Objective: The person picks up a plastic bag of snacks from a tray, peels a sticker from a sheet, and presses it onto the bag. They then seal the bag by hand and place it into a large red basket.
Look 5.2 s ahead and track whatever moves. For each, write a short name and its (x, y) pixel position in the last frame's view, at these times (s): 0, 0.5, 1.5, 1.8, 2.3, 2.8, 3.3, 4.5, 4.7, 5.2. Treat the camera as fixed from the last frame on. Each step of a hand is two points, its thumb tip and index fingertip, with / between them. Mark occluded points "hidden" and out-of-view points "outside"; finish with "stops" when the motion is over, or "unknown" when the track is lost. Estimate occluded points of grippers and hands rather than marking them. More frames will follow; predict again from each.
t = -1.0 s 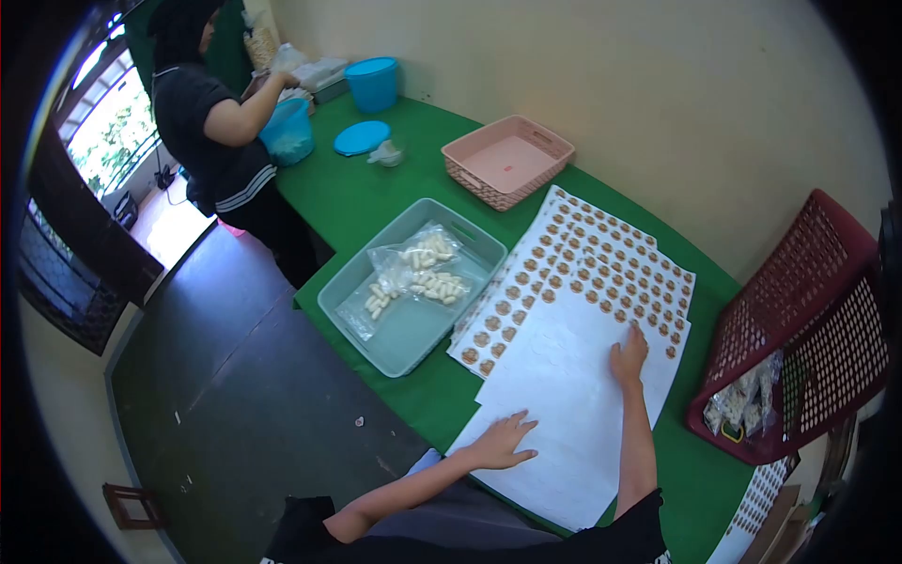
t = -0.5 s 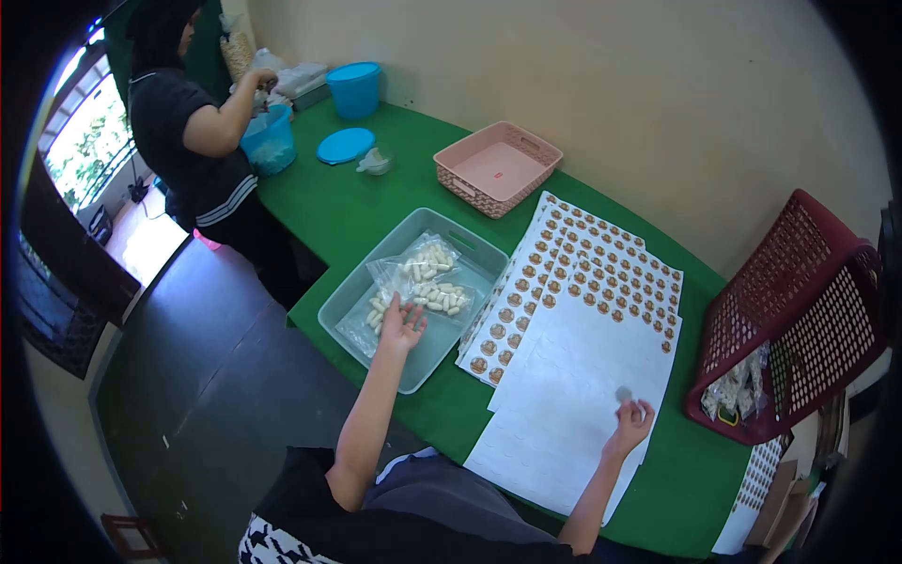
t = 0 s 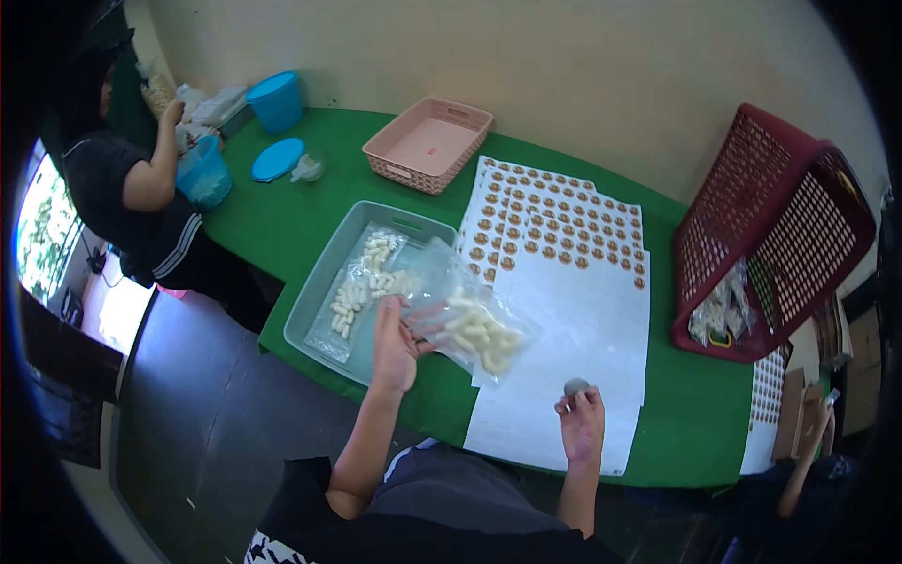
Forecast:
clear zip bag of white snacks: (471, 321) (504, 364) (502, 385) (500, 391) (509, 405) (580, 409) (652, 424) (696, 404) (692, 409) (699, 421)
round brown logo sticker: (575, 388) (542, 397) (518, 403) (516, 409) (515, 416) (569, 422) (647, 434) (686, 413) (687, 418) (688, 431)
left hand: (392, 300)/(409, 306) (439, 339)/(489, 343) (493, 378)/(514, 373) (491, 383)/(514, 384) (509, 413)/(514, 383) (565, 423)/(562, 405) (650, 435)/(646, 425) (690, 372)/(685, 368) (690, 381)/(684, 382) (695, 390)/(688, 388)
right hand: (579, 394)/(581, 391) (549, 403)/(546, 400) (519, 422)/(524, 408) (516, 424)/(519, 413) (526, 428)/(544, 419) (585, 421)/(563, 427) (657, 439)/(643, 431) (683, 414)/(675, 399) (673, 420)/(667, 404) (697, 395)/(692, 395)

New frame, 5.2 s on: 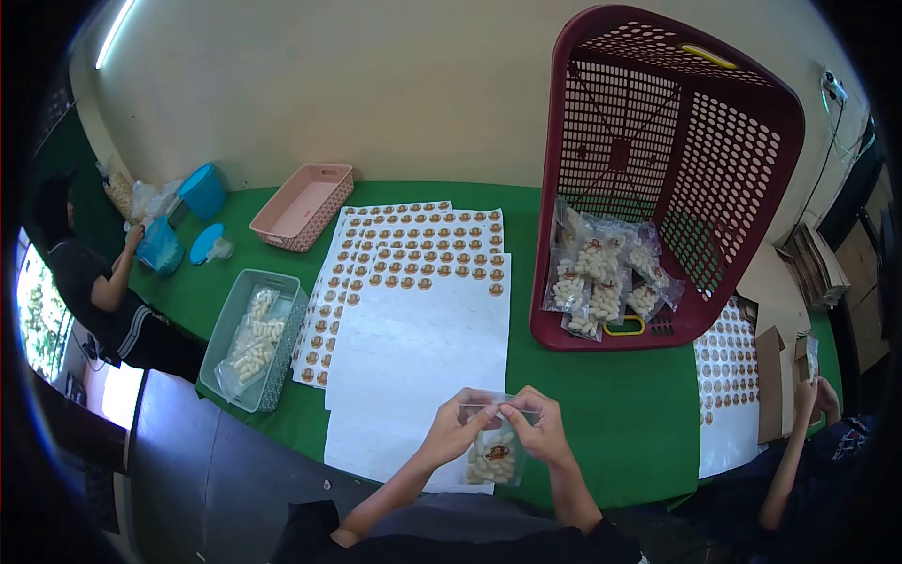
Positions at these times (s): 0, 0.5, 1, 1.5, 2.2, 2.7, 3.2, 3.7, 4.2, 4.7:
clear zip bag of white snacks: (492, 443) (501, 431) (521, 427) (493, 429) (488, 394) (500, 411) (614, 307) (582, 283) stops
round brown logo sticker: (498, 453) (503, 440) hidden hidden hidden (505, 422) (619, 310) hidden hidden hidden
left hand: (490, 404)/(492, 401) (484, 407)/(495, 400) (521, 458)/(524, 407) (489, 410)/(492, 413) (500, 427)/(492, 385) (496, 417)/(498, 403) (458, 400)/(455, 387) (416, 414)/(412, 404) (297, 411)/(297, 401) (215, 395)/(216, 392)
right hand: (505, 409)/(502, 409) (520, 413)/(521, 412) (532, 451)/(528, 428) (509, 421)/(511, 420) (537, 405)/(515, 387) (505, 411)/(504, 406) (607, 333)/(611, 326) (510, 406)/(526, 384) (486, 320)/(488, 301) (489, 302)/(495, 284)

